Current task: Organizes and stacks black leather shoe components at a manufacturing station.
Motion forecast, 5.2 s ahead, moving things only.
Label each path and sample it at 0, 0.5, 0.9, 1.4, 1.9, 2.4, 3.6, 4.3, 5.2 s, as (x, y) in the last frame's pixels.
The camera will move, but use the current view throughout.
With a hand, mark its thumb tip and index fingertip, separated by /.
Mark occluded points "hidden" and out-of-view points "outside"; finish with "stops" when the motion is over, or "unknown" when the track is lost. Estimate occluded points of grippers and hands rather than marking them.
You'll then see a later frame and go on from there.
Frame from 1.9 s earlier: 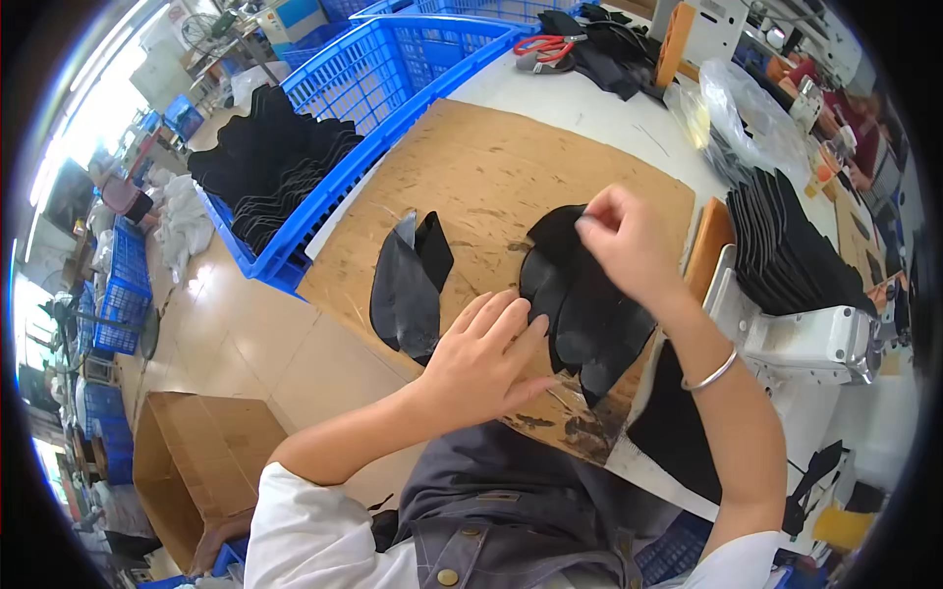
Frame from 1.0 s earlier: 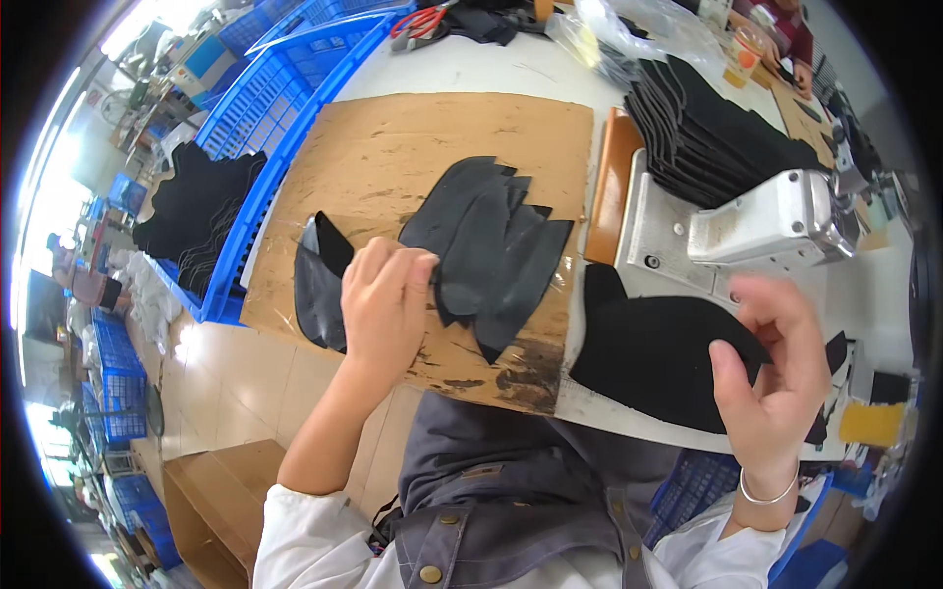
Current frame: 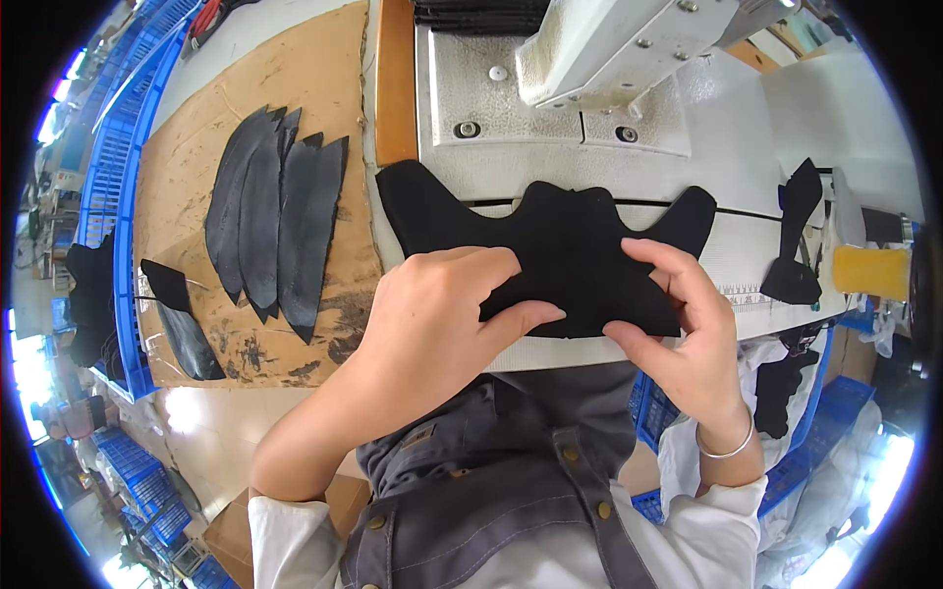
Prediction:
small curved black leather piece: (586, 294) (580, 301) (581, 302) (572, 300) (553, 301) (553, 302) (566, 297) (569, 302) (590, 321)
large scalloped black shoe panel: (560, 243) (560, 243) (560, 243) (560, 243) (560, 243) (560, 243) (560, 243) (560, 243) (578, 279)
left hand: (542, 311)/(493, 292) (544, 325)/(498, 299) (544, 327)/(503, 299) (522, 305)/(478, 286) (495, 298)/(463, 291) (493, 292)/(466, 280) (542, 390)/(581, 308) (525, 360)/(576, 319) (531, 387)/(550, 310)
right hand: (618, 337)/(628, 255) (611, 330)/(622, 268) (609, 331)/(620, 269) (591, 331)/(602, 234) (594, 329)/(601, 228) (596, 331)/(600, 228) (636, 304)/(628, 248) (641, 312)/(630, 270) (647, 359)/(648, 322)

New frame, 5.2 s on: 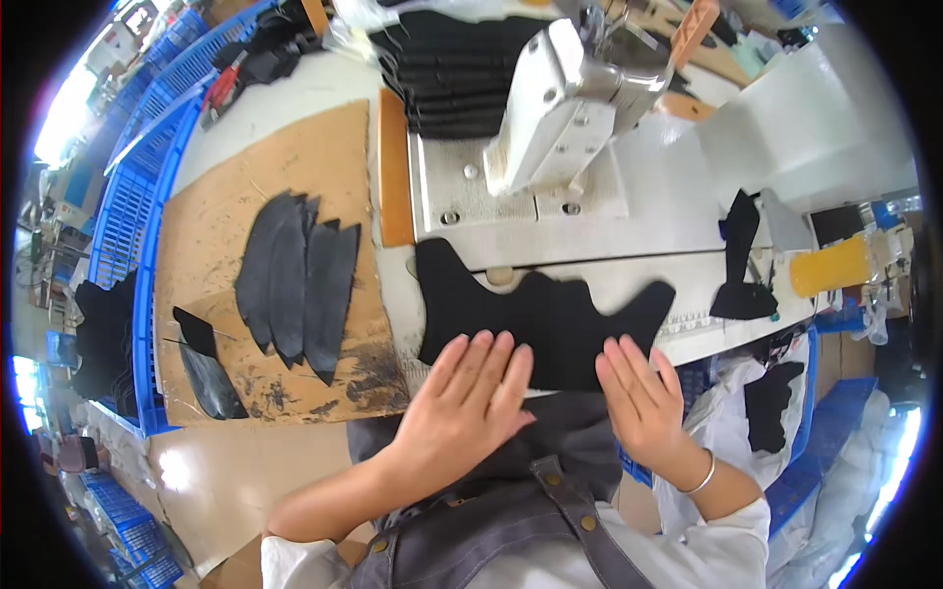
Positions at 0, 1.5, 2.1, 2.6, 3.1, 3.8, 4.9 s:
large scalloped black shoe panel: (542, 327) (462, 38) stops
stack of scalloped black shoe panels: hidden (818, 418) (757, 395) (753, 400) (745, 403) (834, 352) (458, 329)
left hand: (514, 421)/(521, 353) (308, 97)/(308, 72) (208, 130)/(216, 84) unknown
right hand: (613, 388)/(607, 356) (692, 391)/(704, 368) (756, 395)/(780, 390) (775, 391)/(782, 398) (737, 418)/(766, 389) (829, 412)/(860, 374) (353, 351)/(322, 337)

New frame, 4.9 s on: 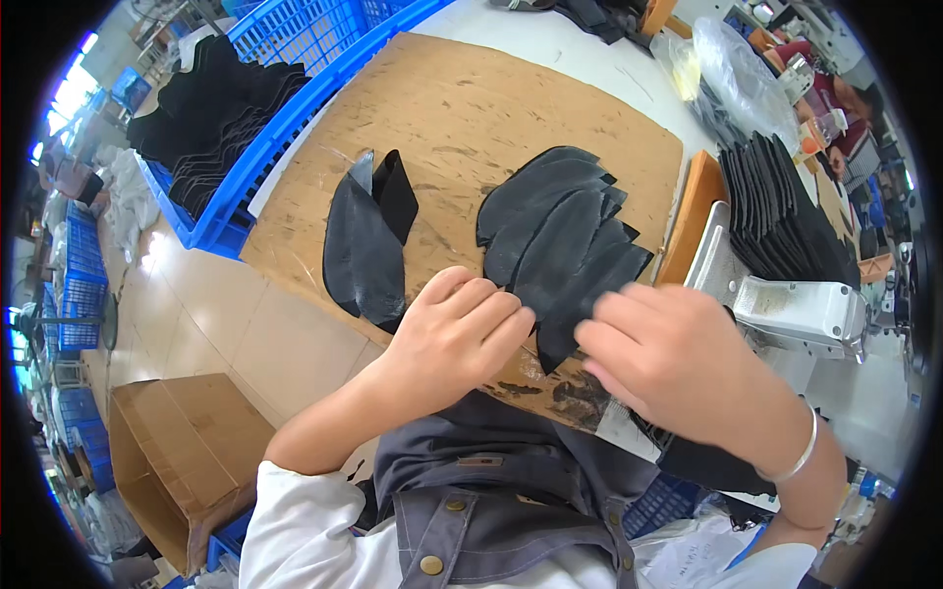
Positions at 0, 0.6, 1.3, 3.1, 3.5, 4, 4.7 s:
small curved black leather piece: hidden hidden (573, 235) (673, 120) (632, 161) (592, 192) (682, 122)
bunch of glossy black leather pieces: (538, 199) (538, 199) (538, 199) (617, 132) (605, 142) (559, 172) (563, 133)
left hand: (503, 333)/(519, 320) (501, 354)/(507, 330) (514, 355)/(504, 336) (504, 311)/(504, 298) (509, 259)/(503, 233) (554, 123)/(549, 170) (515, 128)/(523, 138)
right hand: (607, 363)/(604, 338) (546, 327)/(549, 304) (566, 275)/(570, 278) (709, 76)/(699, 96) (634, 134)/(637, 137) (590, 166)/(587, 171) (728, 107)/(727, 115)

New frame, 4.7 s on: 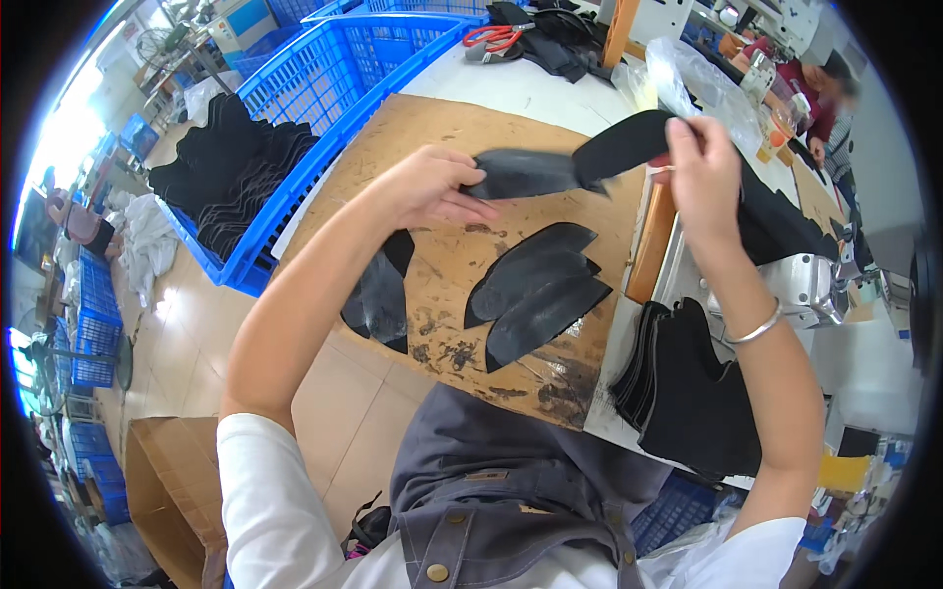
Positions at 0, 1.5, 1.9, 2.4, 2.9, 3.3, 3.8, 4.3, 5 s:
small curved black leather piece: (626, 144) (781, 469) (739, 432) (728, 428) (725, 428) (733, 433) (722, 428) (721, 431) (708, 436)
bunch of glossy black leather pieces: (528, 172) (480, 178) stops
left hand: (487, 174)/(497, 181) (641, 441)/(768, 362) (723, 442)/(708, 414) (703, 440)/(690, 397) (702, 444)/(690, 404) (701, 444)/(685, 409) (689, 423)/(676, 399) (679, 432)/(671, 406) (662, 468)/(703, 428)
right hand: (663, 121)/(667, 128) (802, 468)/(812, 452) (761, 445)/(778, 426) (721, 461)/(745, 412) (721, 464)/(746, 412) (717, 462)/(744, 400) (714, 465)/(743, 392) (715, 467)/(744, 396) (746, 447)/(755, 417)

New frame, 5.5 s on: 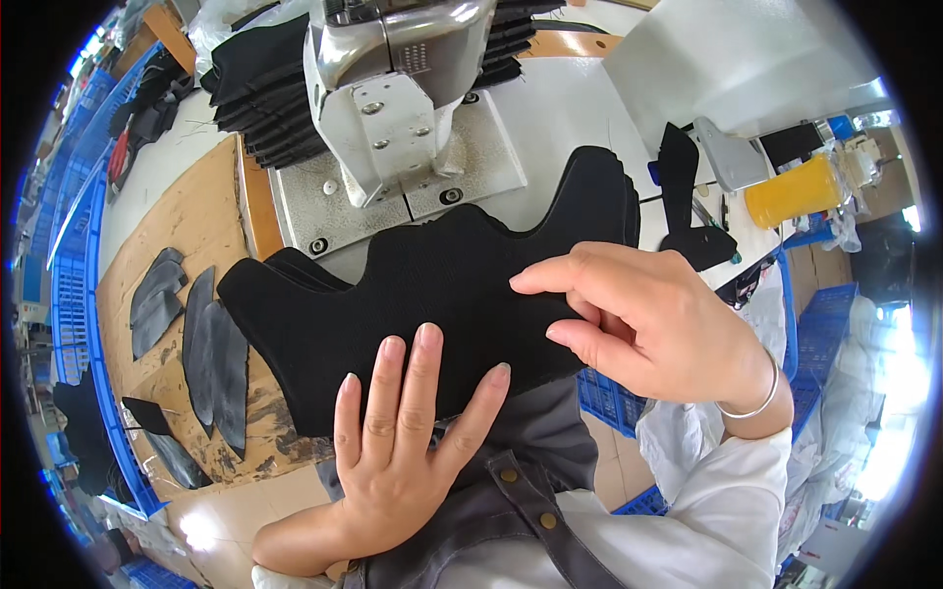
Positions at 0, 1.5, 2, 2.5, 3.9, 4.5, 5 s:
large scalloped black shoe panel: (442, 292) (308, 54) (264, 53) stops
small curved black leather piece: (227, 375) (227, 375) (227, 375) (227, 375) (188, 235) (464, 385) (494, 368)
left hand: (461, 405)/(501, 358) (225, 55)/(230, 47) (345, 48)/(376, 8) (242, 444)/(223, 449) (234, 418)/(219, 426) (218, 424)/(196, 390) (193, 408)/(176, 383)
right hand: (563, 333)/(543, 290) (546, 370)/(559, 355) (563, 358)/(558, 342) (416, 458)/(391, 449) (209, 214)/(129, 187) (541, 380)/(592, 330) (528, 367)/(513, 274)

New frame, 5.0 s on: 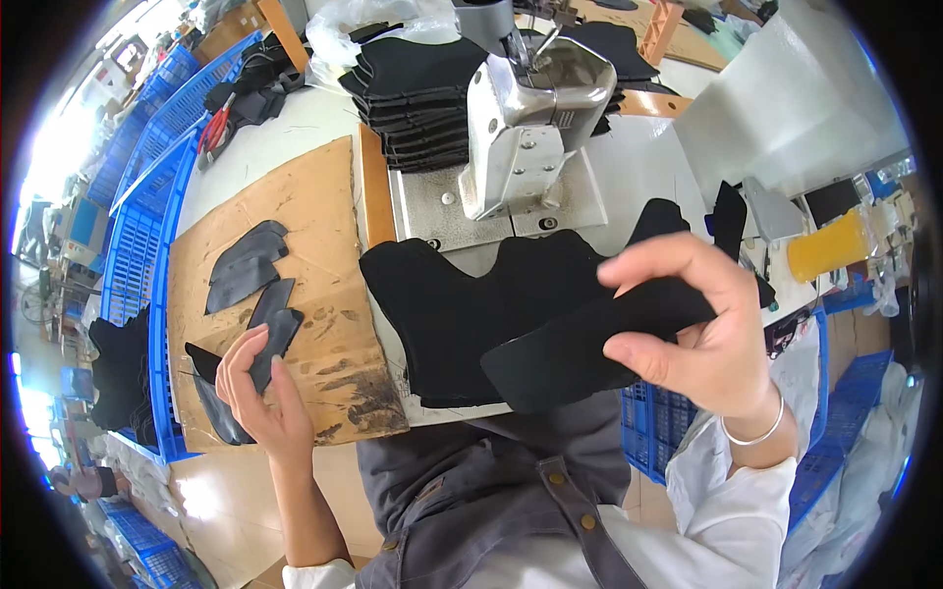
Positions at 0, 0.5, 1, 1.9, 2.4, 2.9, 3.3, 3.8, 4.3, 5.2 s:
small curved black leather piece: (589, 346) (566, 359) (576, 347) (579, 348) (562, 354) (563, 351) (563, 354) (585, 355) (577, 351) (560, 356)
left hand: (272, 365)/(264, 337) (531, 377)/(492, 379) (545, 376)/(480, 355) (539, 380)/(482, 357) (507, 366)/(456, 354) (506, 360)/(461, 348) (501, 370)/(462, 350) (570, 422)/(559, 345) (572, 417)/(586, 366) (524, 430)/(496, 327)
right hand: (613, 348)/(615, 275) (622, 343)/(634, 321) (608, 365)/(602, 307) (606, 385)/(585, 291) (601, 383)/(572, 278) (609, 377)/(576, 273) (603, 380)/(571, 276) (626, 333)/(604, 269) (642, 328)/(608, 277) (633, 370)/(614, 293)

